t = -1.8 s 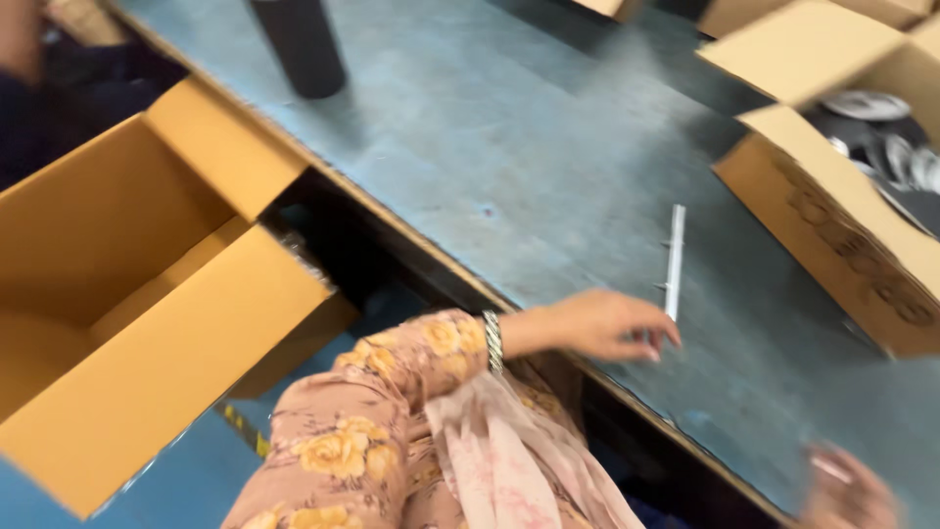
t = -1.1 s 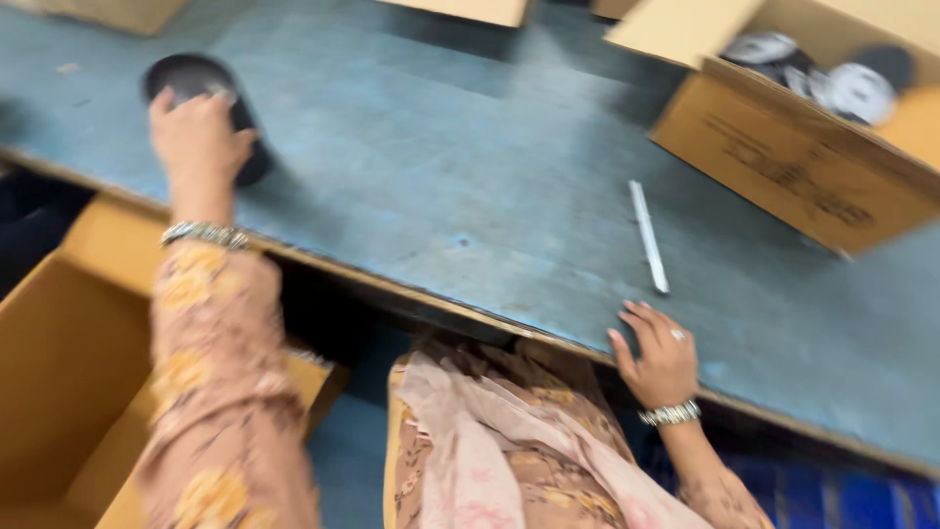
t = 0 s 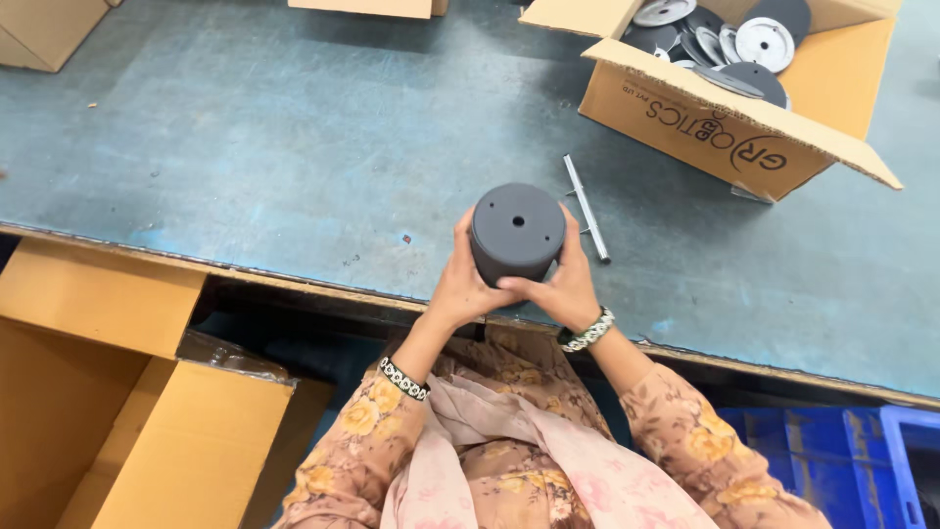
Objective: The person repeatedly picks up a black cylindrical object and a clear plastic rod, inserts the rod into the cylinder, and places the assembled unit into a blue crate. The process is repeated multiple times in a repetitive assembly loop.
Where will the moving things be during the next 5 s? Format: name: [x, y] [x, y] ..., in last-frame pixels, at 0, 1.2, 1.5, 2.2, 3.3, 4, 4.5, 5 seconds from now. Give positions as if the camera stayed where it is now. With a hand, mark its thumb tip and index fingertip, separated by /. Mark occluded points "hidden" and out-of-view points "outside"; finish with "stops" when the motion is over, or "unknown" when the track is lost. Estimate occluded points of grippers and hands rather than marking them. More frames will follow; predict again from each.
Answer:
black cylinder with end cap: [515, 240] [521, 249] [524, 247] [499, 237] [524, 242] [571, 262] [566, 244] [535, 249]
silvery rod with two pins: [586, 209] [521, 204] [519, 200] [545, 204] [557, 179] [591, 200] [590, 186] [626, 229]
left hand: [525, 291]/[478, 208] [526, 306]/[477, 222] [529, 304]/[481, 220] [522, 300]/[475, 222] [557, 290]/[508, 199] [561, 313]/[540, 215] [558, 297]/[533, 200] [523, 300]/[518, 203]
right hand: [508, 282]/[553, 201] [561, 236]/[545, 202] [559, 236]/[538, 201] [548, 256]/[559, 217] [543, 197]/[553, 170] [591, 216]/[580, 193] [588, 204]/[577, 185] [622, 229]/[614, 207]

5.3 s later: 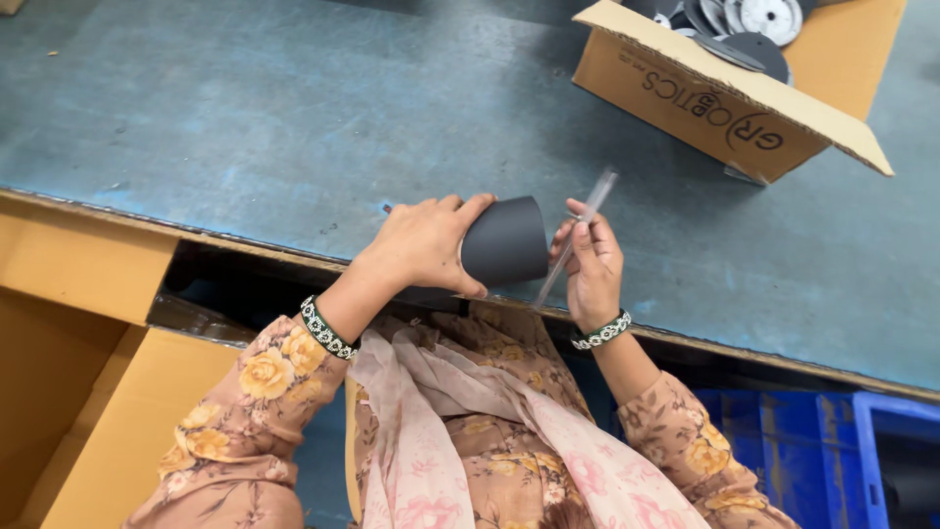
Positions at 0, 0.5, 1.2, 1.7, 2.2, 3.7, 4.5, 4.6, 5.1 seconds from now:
black cylinder with end cap: [496, 242] [448, 209] [427, 214] [421, 178] [404, 201] [408, 189] [467, 194] stops
silvery rod with two pins: [576, 238] [634, 212] [636, 195] [636, 195] [636, 195] [636, 195] [622, 175] [607, 154] [464, 154]
left hand: [476, 296]/[493, 193] [437, 266]/[443, 160] [431, 272]/[451, 175] [417, 245]/[414, 141] [397, 254]/[411, 164] [400, 244]/[410, 140] [479, 262]/[423, 168] stops
right hand: [581, 221]/[570, 202] [592, 222]/[633, 175] [576, 248]/[601, 212] [576, 247]/[600, 213] [575, 245]/[595, 214] [576, 239]/[594, 210] [616, 184]/[627, 165] [604, 174]/[612, 141] [492, 165]/[463, 140]

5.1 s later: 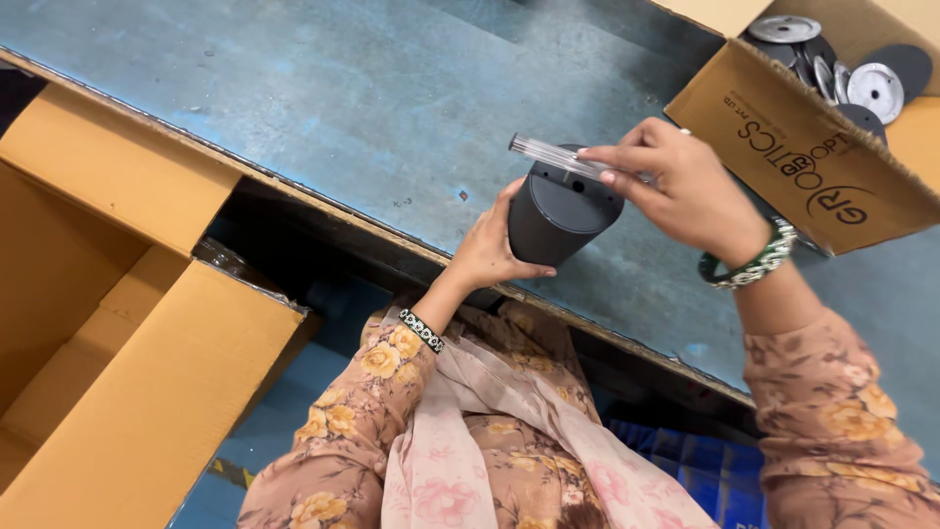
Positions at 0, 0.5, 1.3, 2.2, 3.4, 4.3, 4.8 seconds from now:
black cylinder with end cap: [561, 210] [561, 209] [558, 207] [554, 216] [615, 229] [596, 230] [589, 229]
silvery rod with two pins: [587, 166] [571, 160] [572, 173] [560, 163] [643, 229] [644, 220] [639, 229]
left hand: [553, 272]/[526, 172] [552, 273]/[523, 173] [558, 279]/[514, 164] [581, 261]/[518, 164] [602, 271]/[574, 189] [584, 283]/[578, 184] [572, 276]/[582, 175]
right hand: [606, 181]/[583, 153] [585, 172]/[566, 149] [596, 205]/[575, 159] [527, 181]/[547, 153] [676, 213]/[697, 170] [630, 249]/[628, 154] [657, 236]/[593, 214]

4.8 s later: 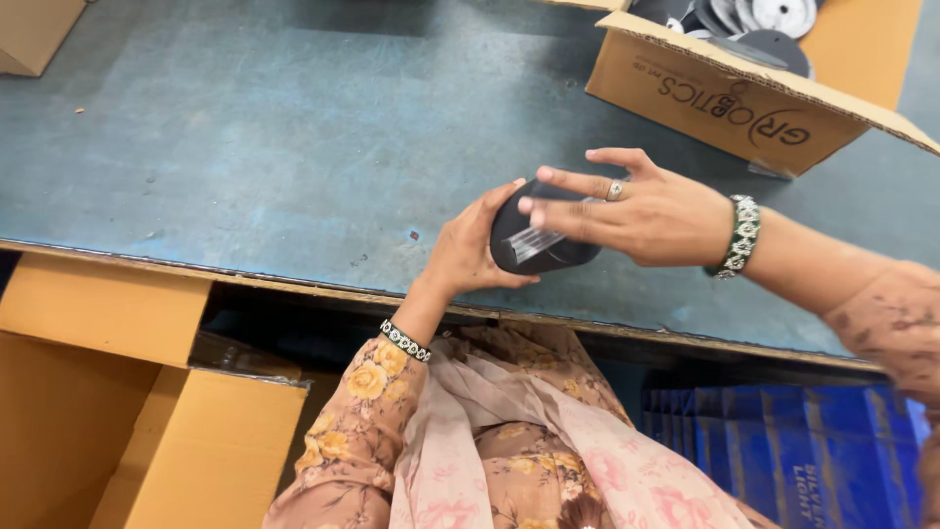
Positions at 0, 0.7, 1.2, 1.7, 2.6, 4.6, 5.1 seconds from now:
black cylinder with end cap: [540, 231] [537, 208] [533, 205] [525, 205] [499, 219] [470, 258] [566, 229]
silvery rod with two pins: [576, 225] [568, 186] [547, 177] [631, 142] hidden [612, 193] [612, 193]
left hand: [537, 279]/[519, 181] [539, 267]/[497, 172] [539, 259]/[493, 173] [536, 263]/[475, 178] [525, 279]/[457, 196] [460, 290]/[452, 245] [557, 251]/[558, 222]
right hand: [602, 225]/[531, 218] [597, 186]/[586, 151] [585, 199]/[562, 163] [630, 173]/[633, 142] [500, 264]/[523, 209] unknown

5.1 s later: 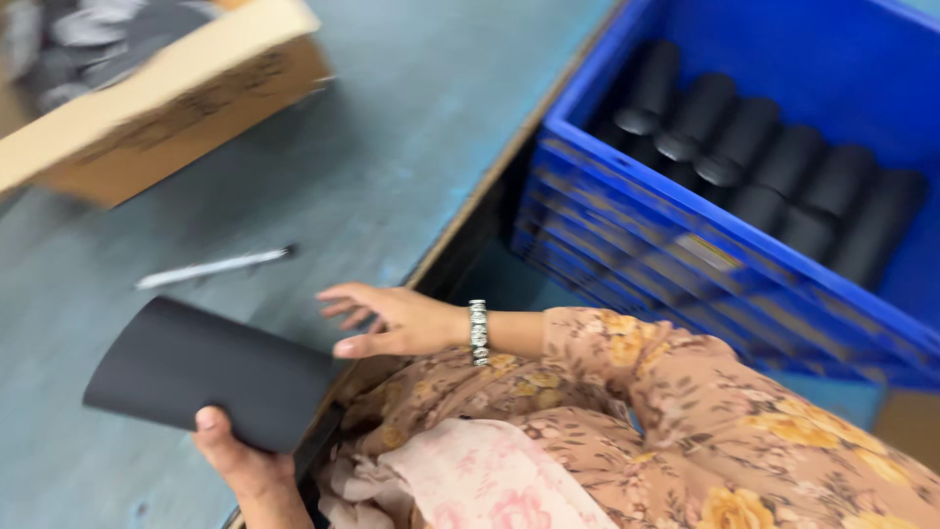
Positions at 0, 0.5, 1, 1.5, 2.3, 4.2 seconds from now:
black cylinder with end cap: [213, 376] [595, 69] [647, 146] [630, 150] hidden hidden
left hand: [218, 415]/[210, 369] [485, 206]/[461, 163] [481, 192]/[446, 149] [485, 188]/[451, 144] [471, 198]/[430, 155] outside
right hand: [346, 352]/[326, 297] [634, 72]/[600, 76] [642, 128]/[653, 155] [618, 140]/[676, 142] [585, 125]/[620, 132] outside

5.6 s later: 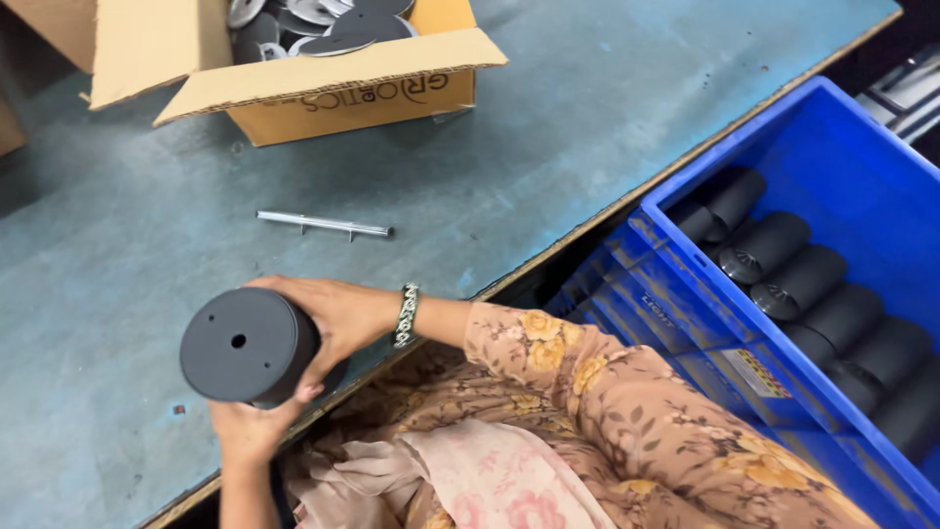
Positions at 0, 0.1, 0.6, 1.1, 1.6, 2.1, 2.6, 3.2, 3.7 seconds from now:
silvery rod with two pins: [325, 223] [325, 223] [328, 225] [231, 290] [217, 291] [223, 311] [216, 292] [222, 297] [298, 241]
black cylinder with end cap: [261, 350] [264, 348] [280, 331] [278, 317] [282, 315] [277, 314] [259, 323] [271, 319] [296, 299]
left hand: [321, 389]/[269, 342] [328, 372]/[226, 347] [334, 374]/[198, 359] [333, 357]/[223, 334] [336, 355]/[227, 329] [335, 352]/[221, 328] [333, 317]/[197, 330] [327, 329]/[192, 326] [332, 338]/[248, 260]
right hand: [312, 395]/[248, 292] [321, 348]/[271, 266] [344, 238]/[344, 223] [276, 291]/[232, 284] [262, 291]/[207, 287] [249, 293]/[210, 281] [197, 330]/[169, 291] [223, 328]/[173, 307] [297, 262]/[267, 229]

